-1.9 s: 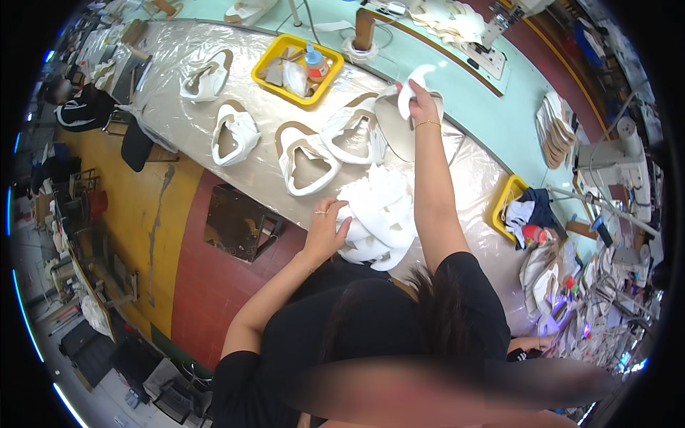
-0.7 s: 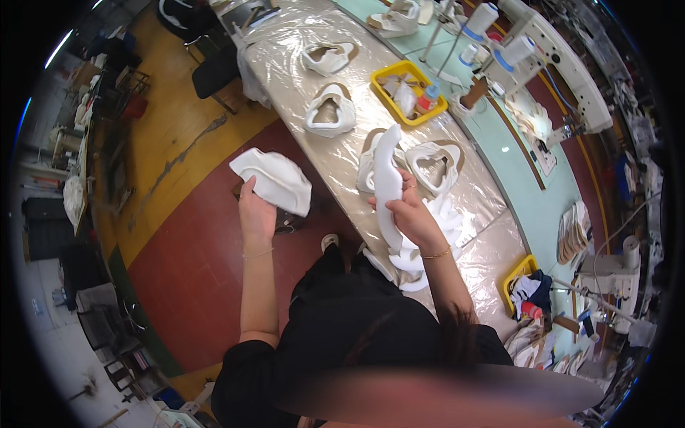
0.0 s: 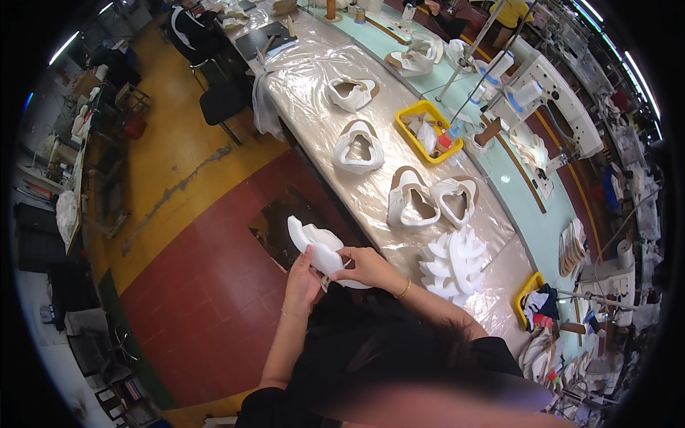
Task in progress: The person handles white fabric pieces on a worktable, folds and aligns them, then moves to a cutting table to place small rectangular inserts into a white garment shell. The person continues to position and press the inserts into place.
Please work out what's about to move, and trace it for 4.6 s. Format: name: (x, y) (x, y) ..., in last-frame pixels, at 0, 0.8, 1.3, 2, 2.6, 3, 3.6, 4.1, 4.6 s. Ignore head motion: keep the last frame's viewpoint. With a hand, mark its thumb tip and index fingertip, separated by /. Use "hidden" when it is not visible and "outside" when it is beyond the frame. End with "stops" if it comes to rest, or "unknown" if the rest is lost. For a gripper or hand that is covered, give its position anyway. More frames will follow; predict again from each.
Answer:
white shoe upper with tan trim: (319, 242) (351, 265) (346, 244) (327, 250) (324, 250) (313, 251) (312, 245) stops
curved white foam padding strip: (324, 258) (346, 235) (374, 213) (428, 164) (403, 154) (405, 129) (401, 123) (406, 123) (402, 138)
left hand: (306, 247)/(317, 239) (331, 232)/(346, 229) (315, 220)/(339, 221) (314, 236)/(323, 229) (316, 240)/(322, 232) (306, 242)/(313, 233) (304, 235)/(312, 227) (299, 232)/(310, 225) (298, 231)/(306, 225)
right hand: (331, 273)/(336, 258) (352, 266)/(335, 227) (376, 234)/(383, 195) (422, 161)/(435, 150) (392, 143)/(424, 116) (394, 115)/(430, 95) (388, 107)/(428, 87) (393, 107)/(432, 90) (388, 126)/(422, 109)

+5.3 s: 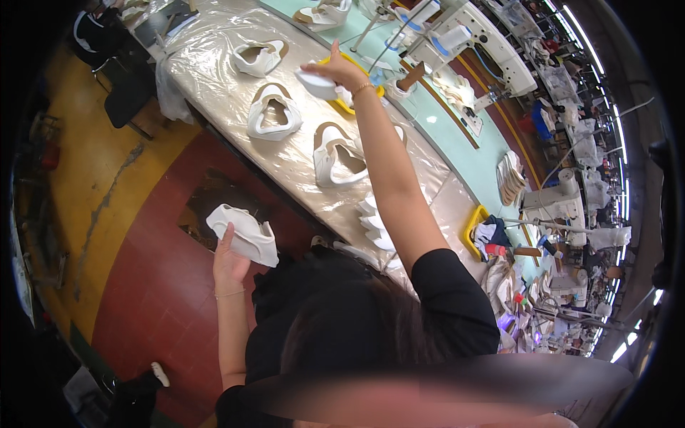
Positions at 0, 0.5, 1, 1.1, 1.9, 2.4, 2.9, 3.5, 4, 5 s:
white shoe upper with tan trim: (244, 234) (244, 232) (247, 226) (249, 225) (262, 225) (264, 224) (269, 224) (268, 228) (267, 229) (260, 226)
curved white foam padding strip: (318, 85) (277, 150) (278, 182) (276, 185) (279, 200) (282, 202) (282, 194) (280, 203) (280, 204) (277, 192)
left hand: (229, 224)/(232, 214) (231, 225)/(234, 213) (236, 218)/(238, 202) (238, 216)/(238, 201) (252, 217)/(249, 200) (256, 217)/(254, 197) (257, 217)/(258, 198) (257, 221)/(257, 202) (256, 220)/(257, 204) (257, 218)/(251, 198)
right hand: (300, 72)/(340, 44) (274, 160)/(272, 140) (287, 186)/(271, 172) (288, 188)/(271, 174) (289, 209)/(264, 196) (289, 209)/(263, 195) (292, 213)/(266, 200) (288, 221)/(264, 204) (289, 222)/(263, 207) (290, 215)/(259, 191)

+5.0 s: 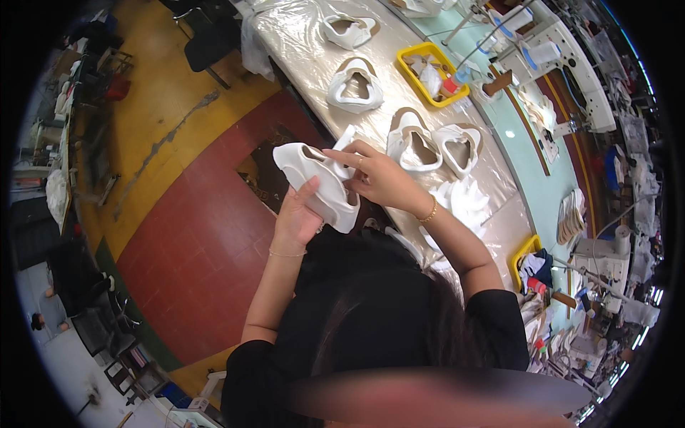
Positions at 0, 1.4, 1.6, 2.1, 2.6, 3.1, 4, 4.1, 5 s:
white shoe upper with tan trim: (318, 186) (317, 191) (321, 190) (332, 193) (347, 220) (348, 239) (335, 239) stops
curved white foam padding strip: (344, 156) (339, 167) (343, 166) (346, 172) (363, 202) (368, 222) (343, 219) (345, 220) (355, 225)
left hand: (317, 176)/(317, 158) (330, 194)/(321, 174) (332, 193)/(329, 174) (325, 243)/(321, 231) (350, 165)/(356, 177) (361, 187)/(367, 214) (308, 184)/(325, 197) (304, 185)/(317, 200) (326, 267)/(329, 226)
right hand: (351, 183)/(326, 151) (334, 198)/(358, 194) (340, 193)/(362, 192) (360, 205)/(357, 179) (382, 226)/(387, 212) (383, 244)/(380, 227) (364, 244)/(345, 222) (365, 243)/(346, 221) (372, 251)/(348, 213)

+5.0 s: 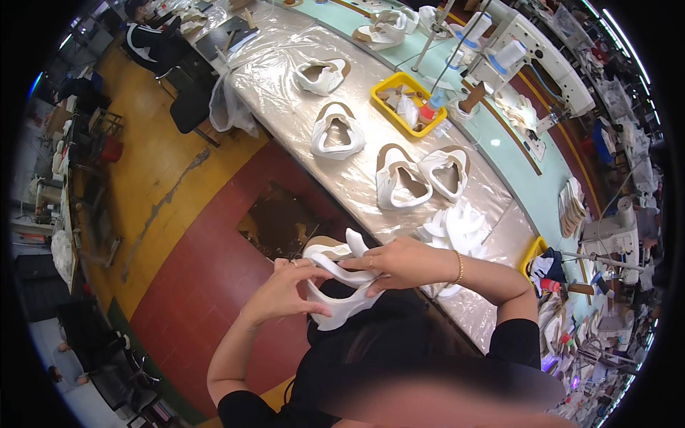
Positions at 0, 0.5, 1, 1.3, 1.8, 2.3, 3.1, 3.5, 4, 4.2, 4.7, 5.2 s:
white shoe upper with tan trim: (338, 289) (343, 286) (338, 276) (337, 277) (332, 275) (332, 274) (335, 276) (333, 292) (329, 300) (329, 300) (330, 305) (330, 316)
curved white foam padding strip: (353, 275) (355, 276) (354, 263) (357, 263) (355, 264) (356, 264) (367, 267) (372, 282) (374, 293) (376, 291) (381, 292) (387, 302)
left hand: (331, 318)/(330, 279) (336, 313)/(334, 281) (331, 295)/(321, 269) (330, 294)/(318, 267) (325, 291)/(314, 268) (329, 284)/(312, 264) (345, 288)/(323, 261) (338, 295)/(325, 271) (333, 301)/(324, 282) (333, 301)/(325, 281) (333, 302)/(322, 286) (342, 312)/(337, 285)
right hand: (373, 297)/(345, 265) (376, 300)/(360, 270) (372, 286)/(364, 256) (372, 287)/(364, 255) (373, 288)/(365, 259) (376, 277)/(364, 259) (373, 290)/(367, 264) (378, 304)/(368, 281) (382, 312)/(365, 295) (383, 309)/(368, 294) (390, 309)/(374, 293) (395, 319)/(376, 307)

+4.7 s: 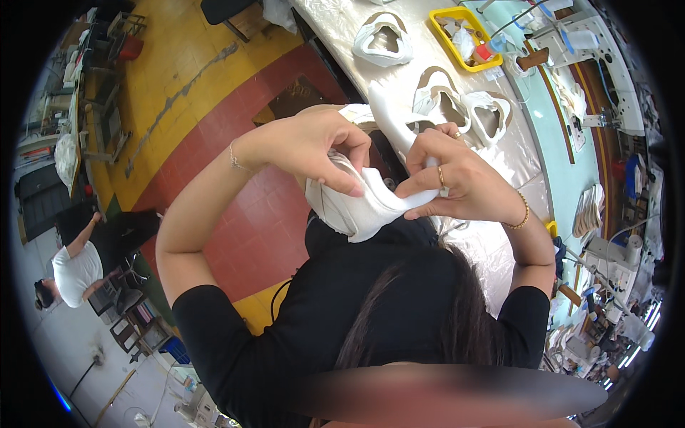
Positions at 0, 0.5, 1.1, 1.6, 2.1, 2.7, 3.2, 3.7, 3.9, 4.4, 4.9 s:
white shoe upper with tan trim: (349, 201) (347, 214) (352, 211) (383, 177) (362, 192) (353, 182) (364, 185) (362, 196) (364, 198) (368, 197) (372, 200)
curved white foam padding strip: (411, 199) (416, 213) (414, 197) (395, 147) (366, 155) (363, 148) (361, 162) (361, 176) (363, 180) (368, 179) (369, 180)
left hand: (354, 197)/(345, 176) (364, 210)/(362, 179) (354, 198)/(368, 182) (386, 197)/(406, 118) (336, 229)/(353, 167) (359, 157)/(340, 163) (348, 186)/(350, 155) (344, 195)/(351, 175) (347, 195)/(357, 179) (349, 191)/(358, 181) (351, 189)/(357, 184)
right hand: (415, 224)/(403, 199) (417, 237)/(402, 215) (414, 228)/(405, 198) (389, 165)/(402, 131) (422, 223)/(398, 180) (390, 214)/(370, 169) (389, 216)/(384, 176) (380, 203)/(400, 183) (382, 204)/(404, 184) stops

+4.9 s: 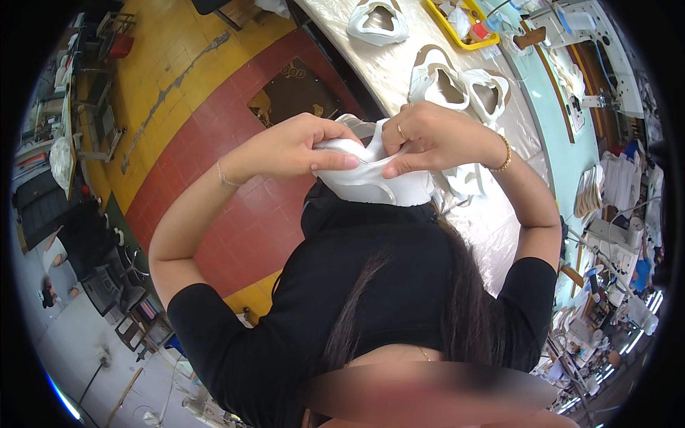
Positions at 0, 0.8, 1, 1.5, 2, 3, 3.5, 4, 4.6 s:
white shoe upper with tan trim: (375, 171) (388, 177) (394, 180) (387, 176) (386, 170) (389, 170) (390, 174) (392, 182) (384, 187)
curved white foam padding strip: (370, 150) (369, 162) (364, 162) (370, 160) (367, 149) (369, 158) (369, 164) (369, 175) hidden
left hand: (353, 159)/(358, 155) (362, 186)/(356, 164) (366, 192)/(359, 170) (363, 189)/(356, 165) (363, 183)/(353, 151) (368, 192)/(352, 163) (367, 197)/(356, 169) (364, 205)/(357, 178) (339, 207)/(343, 176)
right hand: (387, 178)/(404, 155) (386, 180)/(404, 161) (383, 184)/(395, 165) (401, 175)/(406, 152) (397, 170)/(390, 143) (398, 166)/(397, 147) (400, 164)/(395, 148) (398, 178)/(383, 147) (402, 177)/(390, 162)

